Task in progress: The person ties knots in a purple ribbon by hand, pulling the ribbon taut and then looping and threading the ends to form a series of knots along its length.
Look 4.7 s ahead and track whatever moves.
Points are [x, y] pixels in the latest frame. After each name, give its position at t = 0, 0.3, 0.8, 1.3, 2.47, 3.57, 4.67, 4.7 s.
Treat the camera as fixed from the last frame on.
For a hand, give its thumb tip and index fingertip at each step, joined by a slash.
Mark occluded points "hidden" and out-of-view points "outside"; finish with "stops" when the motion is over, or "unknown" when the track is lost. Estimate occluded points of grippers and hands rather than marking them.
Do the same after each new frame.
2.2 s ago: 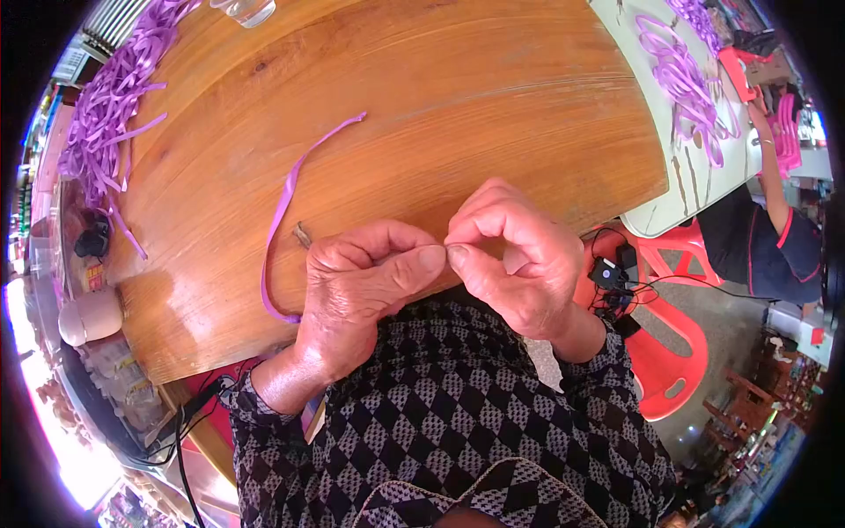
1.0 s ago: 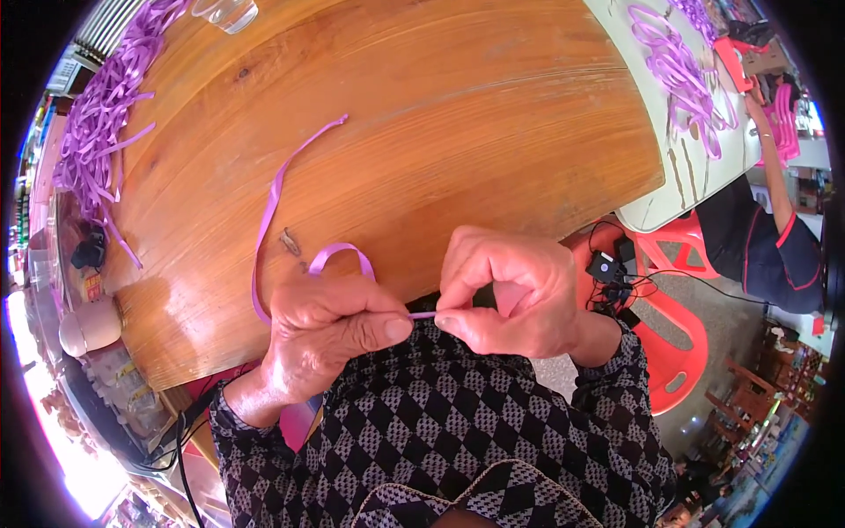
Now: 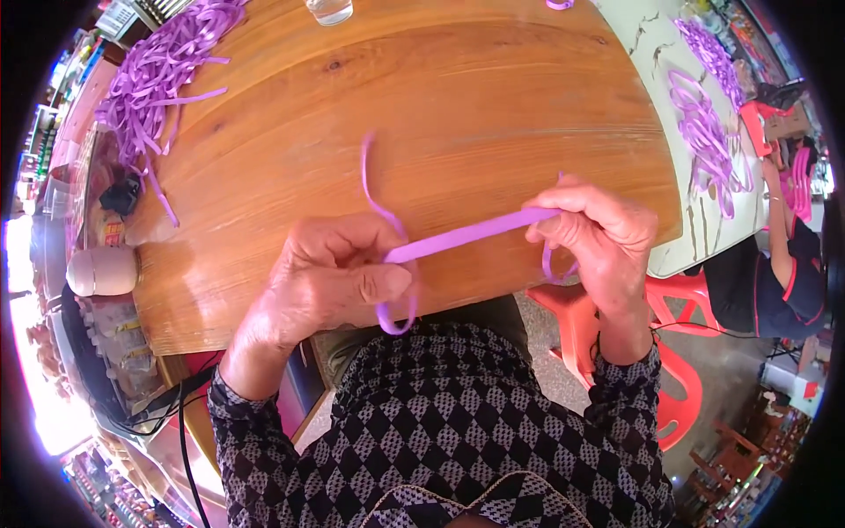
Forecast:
purple ribbon with a small bead: [429, 246] [419, 238] [468, 258] [481, 228] [428, 179] [439, 225] [414, 226] [414, 227]
left hand: [422, 279]/[429, 274] [432, 266]/[426, 218] [453, 261]/[450, 268] [330, 236]/[334, 242] [159, 200]/[170, 185] [427, 268]/[427, 248] [439, 288]/[432, 267] [440, 289]/[432, 267]
right hand: [534, 231]/[532, 206] [536, 207]/[543, 155] [477, 263]/[482, 239] [599, 221]/[600, 211] [683, 175]/[674, 163] [462, 263]/[462, 248] [444, 290]/[448, 281] [443, 291]/[447, 281]

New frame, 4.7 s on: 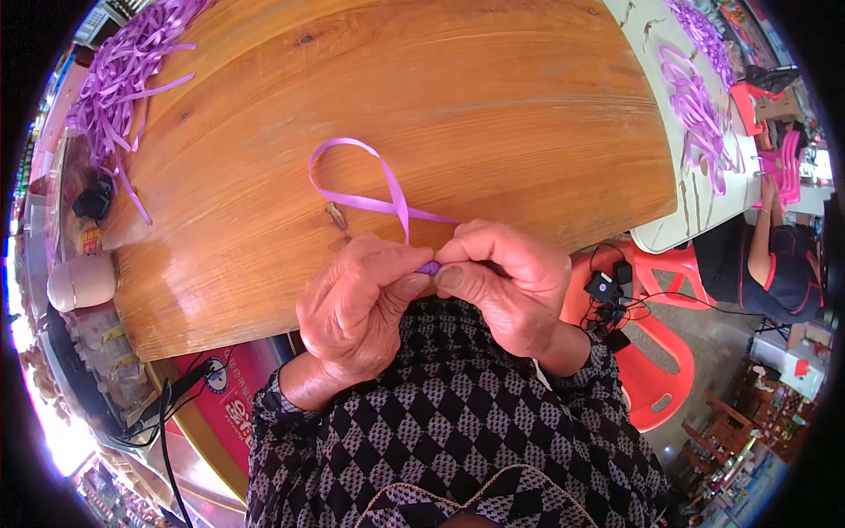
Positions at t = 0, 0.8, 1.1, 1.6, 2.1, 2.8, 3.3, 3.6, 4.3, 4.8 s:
purple ribbon with a small bead: [399, 207] [404, 207] [418, 207] [418, 212] [408, 216] [430, 216] [434, 228] [433, 229] [439, 233] [439, 233]
left hand: [430, 274]/[421, 251] [435, 266]/[433, 239] [434, 259]/[428, 232] [429, 273]/[423, 257] [427, 276]/[418, 255] [432, 270]/[429, 243] [427, 271]/[425, 256] [431, 277]/[426, 264] [437, 275]/[439, 261] [426, 272]/[429, 254]
right hand: [434, 276]/[437, 265] [440, 259]/[449, 254] [447, 257]/[460, 249] [444, 272]/[452, 263] [445, 274]/[445, 266] [458, 263]/[463, 248] [443, 275]/[453, 251] [441, 271]/[453, 260] [453, 266]/[465, 257] [449, 268]/[461, 260]

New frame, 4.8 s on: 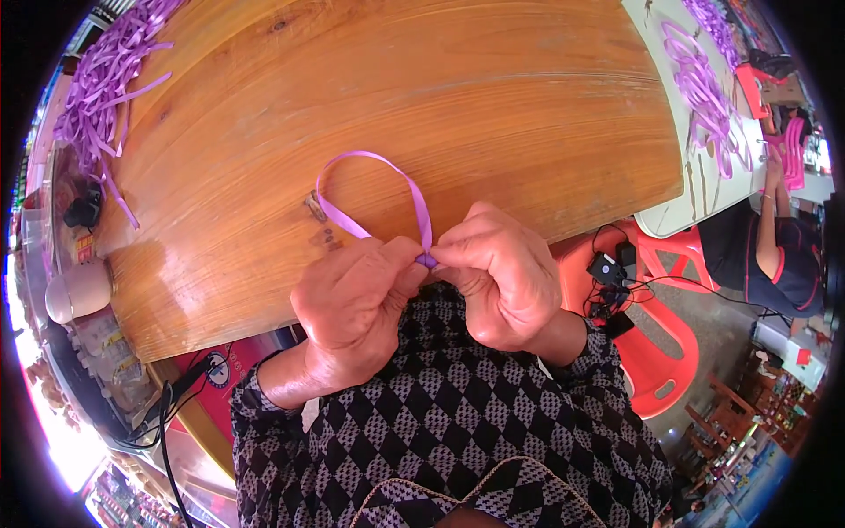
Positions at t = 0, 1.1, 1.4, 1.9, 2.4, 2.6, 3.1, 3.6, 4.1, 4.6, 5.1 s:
purple ribbon with a small bead: [424, 222] [441, 245] [445, 260] [481, 259] hidden hidden hidden hidden hidden hidden hidden
purple ribbon with a small bead: hidden hidden hidden hidden hidden hidden [443, 76] [344, 212] [411, 247] [386, 303] [410, 291]
left hand: [411, 264]/[414, 244] [420, 241]/[434, 246] [431, 254]/[442, 270] [473, 224]/[475, 232] [375, 212]/[353, 144] [384, 203]/[372, 142] [396, 174]/[412, 178] [168, 105]/[199, 111] [158, 163]/[197, 200] [376, 224]/[385, 211] [410, 270]/[403, 185]
right hand: [436, 259]/[448, 251] [458, 240]/[457, 226] [452, 255]/[464, 252] [499, 225]/[504, 232] unknown

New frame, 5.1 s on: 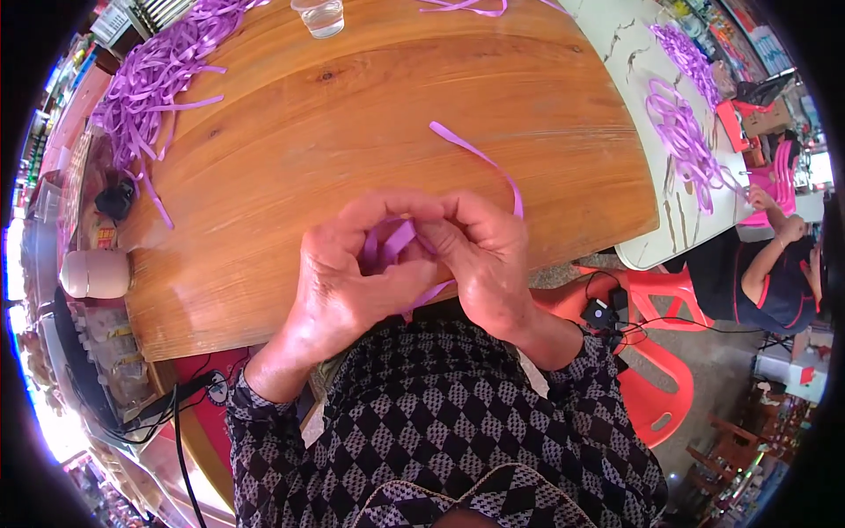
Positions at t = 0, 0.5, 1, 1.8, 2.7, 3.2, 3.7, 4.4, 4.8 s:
purple ribbon with a small bead: [429, 293] [443, 277] [426, 253] [315, 237] [254, 221] [265, 216] [271, 218] [278, 220] [278, 222]
left hand: [431, 273]/[430, 211] [405, 248]/[403, 226] [397, 245]/[407, 252] [346, 13]/[327, 15] [428, 204]/[433, 194] [437, 243]/[439, 237] [450, 250]/[443, 246] [455, 259]/[452, 259] [447, 267]/[443, 270]
right hand: [428, 217]/[412, 218] [437, 219]/[421, 209] [439, 243]/[439, 219] [474, 182]/[470, 184] [449, 206]/[452, 210] [468, 240]/[477, 234] [471, 255]/[486, 237] [459, 284]/[461, 236] [462, 276]/[475, 263]

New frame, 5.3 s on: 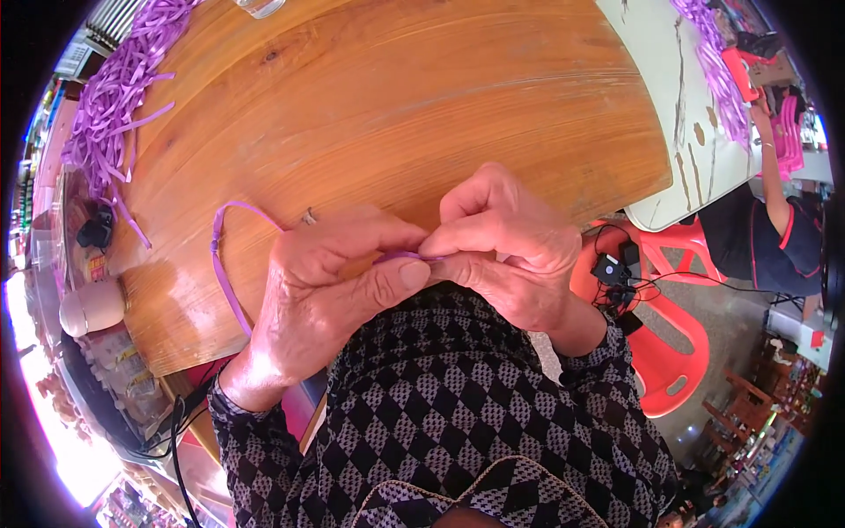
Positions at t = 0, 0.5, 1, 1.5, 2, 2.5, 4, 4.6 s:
purple ribbon with a small bead: [215, 247] [214, 249] [214, 250] [215, 252] [214, 251] [218, 251] [305, 166] [235, 292]
left hand: [430, 268]/[427, 248] [422, 247]/[422, 251] [420, 253]/[419, 246] [424, 248]/[417, 253] [431, 251]/[435, 258] [400, 271]/[395, 276] unknown
right hand: [426, 271]/[430, 248] [439, 256]/[438, 229] [449, 242]/[461, 238] [459, 231]/[466, 223] [434, 265]/[443, 229] [442, 284]/[449, 262] [396, 200]/[383, 192] [428, 202]/[425, 195]

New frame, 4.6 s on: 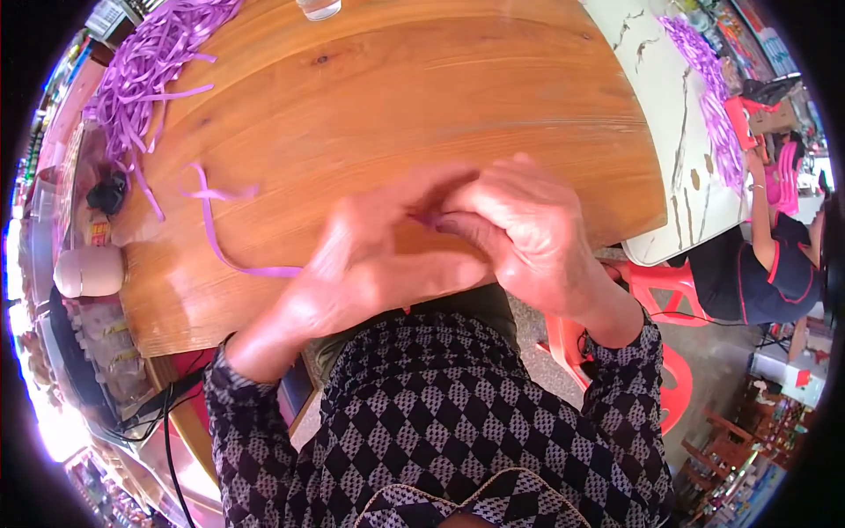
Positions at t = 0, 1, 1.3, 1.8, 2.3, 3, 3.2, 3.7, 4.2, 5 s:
purple ribbon with a small bead: [271, 272] [250, 286] [343, 256] [271, 310] [274, 308] [274, 307] [280, 309] [344, 312] [361, 139] [260, 178]
left hand: [449, 239]/[444, 154] [411, 235]/[404, 258] [350, 219]/[371, 234] [437, 282]/[434, 266] [429, 248]/[413, 222] [417, 233]/[411, 264] [396, 211]/[403, 236] [381, 202]/[380, 171] [265, 124]/[289, 88] [444, 214]/[455, 209]
right hand: [460, 215]/[459, 208] [462, 243]/[461, 224] [489, 211]/[487, 200] [437, 246]/[443, 234] [444, 225]/[437, 213] [433, 255]/[439, 221] [431, 259]/[432, 243] [456, 233]/[461, 221] [462, 218]/[466, 209] [479, 211]/[481, 206]

